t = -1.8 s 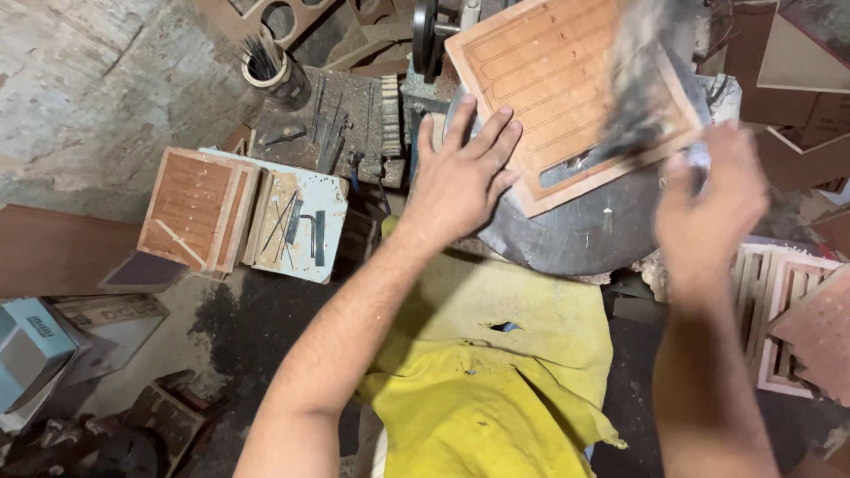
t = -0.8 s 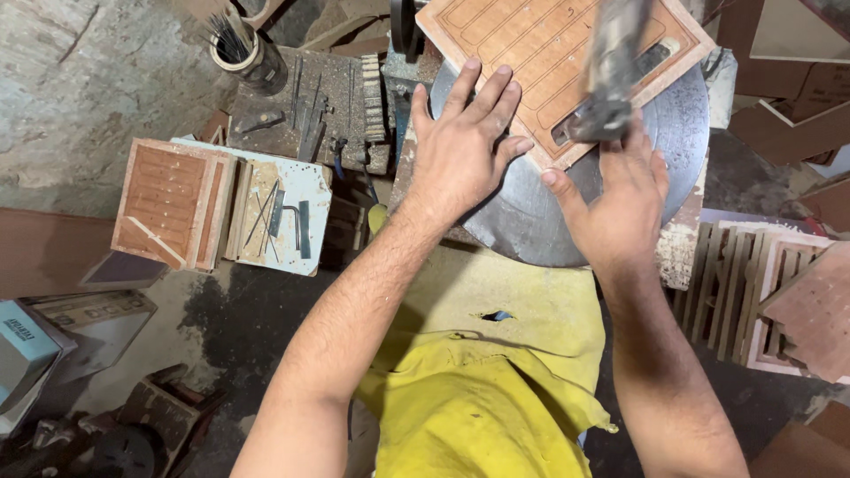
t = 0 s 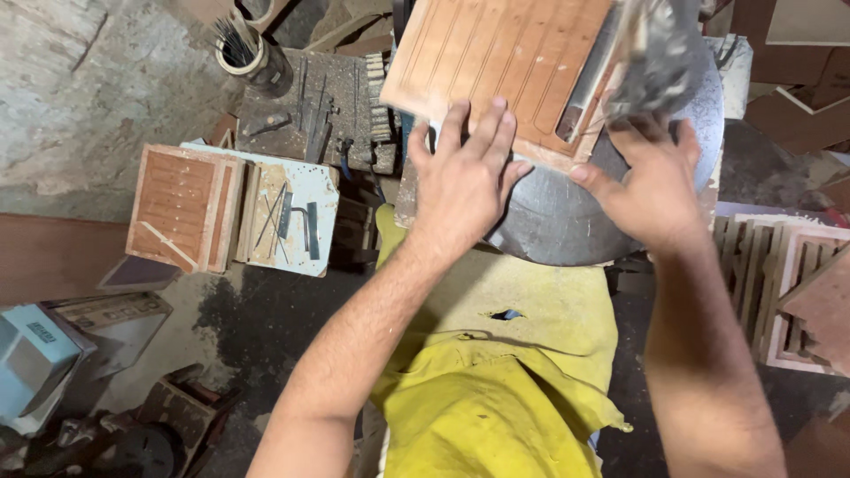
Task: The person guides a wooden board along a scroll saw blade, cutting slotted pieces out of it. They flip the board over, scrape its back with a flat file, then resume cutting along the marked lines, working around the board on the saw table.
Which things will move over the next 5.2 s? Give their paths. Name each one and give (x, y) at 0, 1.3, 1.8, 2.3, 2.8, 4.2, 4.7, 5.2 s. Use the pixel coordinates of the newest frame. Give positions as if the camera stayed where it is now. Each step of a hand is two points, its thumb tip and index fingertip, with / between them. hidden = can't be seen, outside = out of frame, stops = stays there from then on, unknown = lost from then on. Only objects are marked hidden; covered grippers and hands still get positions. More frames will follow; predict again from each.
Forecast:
square wooden board with marked slots: (507, 56) (498, 47) (496, 38) (471, 83) (479, 199) (468, 180) (487, 56) (525, 46)
left hand: (526, 167)/(506, 116) (519, 155)/(519, 117) (504, 135)/(496, 90) (404, 128)/(397, 120) (482, 284)/(481, 262) (460, 264)/(458, 248) (405, 79)/(368, 83) (540, 173)/(490, 112)
right hand: (572, 173)/(604, 110) (585, 152)/(607, 83) (586, 140)/(593, 111) (592, 139)/(583, 124) (597, 132)/(589, 89) (597, 131)/(593, 81) (583, 149)/(595, 130) (557, 175)/(598, 123)

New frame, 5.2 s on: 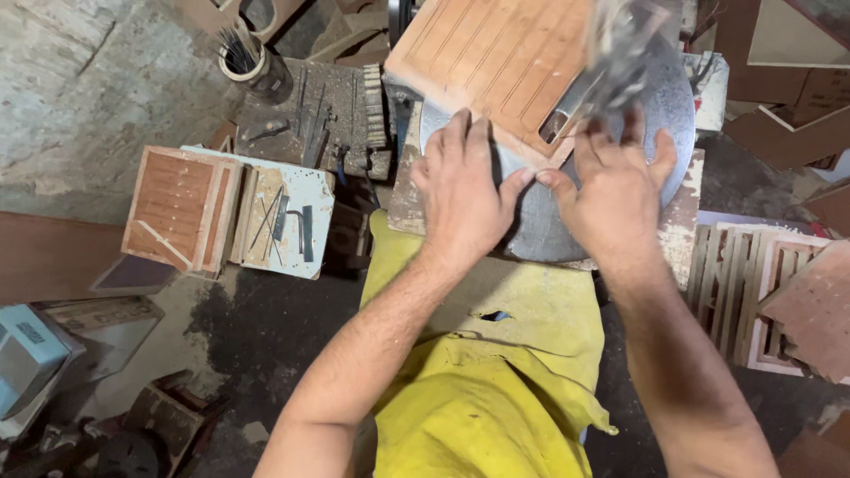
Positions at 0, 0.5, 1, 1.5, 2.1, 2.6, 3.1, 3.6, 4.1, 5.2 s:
square wooden board with marked slots: (511, 56) (612, 92) (626, 110) (629, 154) (616, 186) (606, 188) (620, 188) (619, 188) (613, 189) (633, 168)
metal scroll saw tension lever: hidden hidden (637, 29) (637, 29) (637, 29) (618, 13) (604, 134) (634, 1) stops
left hand: (526, 174)/(478, 116) (495, 120)/(496, 70) (511, 85)/(530, 54) (555, 73)/(563, 66) (566, 58)/(569, 49) (544, 95)/(545, 68) (577, 149)/(566, 135) (566, 143)/(563, 127) (569, 151)/(561, 137) (516, 131)/(548, 128)
right hand: (543, 178)/(581, 130) (514, 240)/(531, 210) (639, 151)/(638, 136) outside/(822, 135) (530, 341)/(519, 253) (658, 0)/outside (581, 217)/(593, 186) (574, 65)/(625, 39) (781, 118)/(681, 71) (725, 221)/(694, 203)

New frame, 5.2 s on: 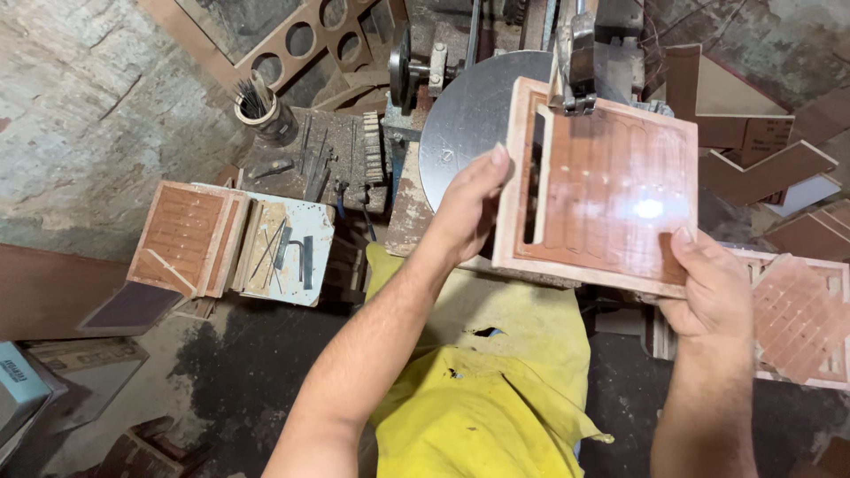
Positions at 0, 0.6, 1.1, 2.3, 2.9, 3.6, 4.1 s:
square wooden board with marked slots: (600, 189) (591, 178) (588, 179) (574, 184) (574, 176) (573, 183) (568, 182)
metal scroll saw tension lever: (582, 53) (582, 53) (582, 53) (586, 155) (584, 151) (579, 74) (563, 69)
left hand: (502, 157)/(528, 157) (520, 152)/(539, 165) (518, 154)/(533, 161) (546, 166)/(544, 121) (551, 151)/(550, 138) (514, 156)/(520, 116) (509, 159)/(524, 129)
right hand: (681, 232)/(655, 219) (670, 219)/(648, 204) (663, 217)/(645, 203) (575, 173)/(568, 158) (574, 188)/(560, 166) (566, 24)/(580, 30) (646, 174)/(639, 186)

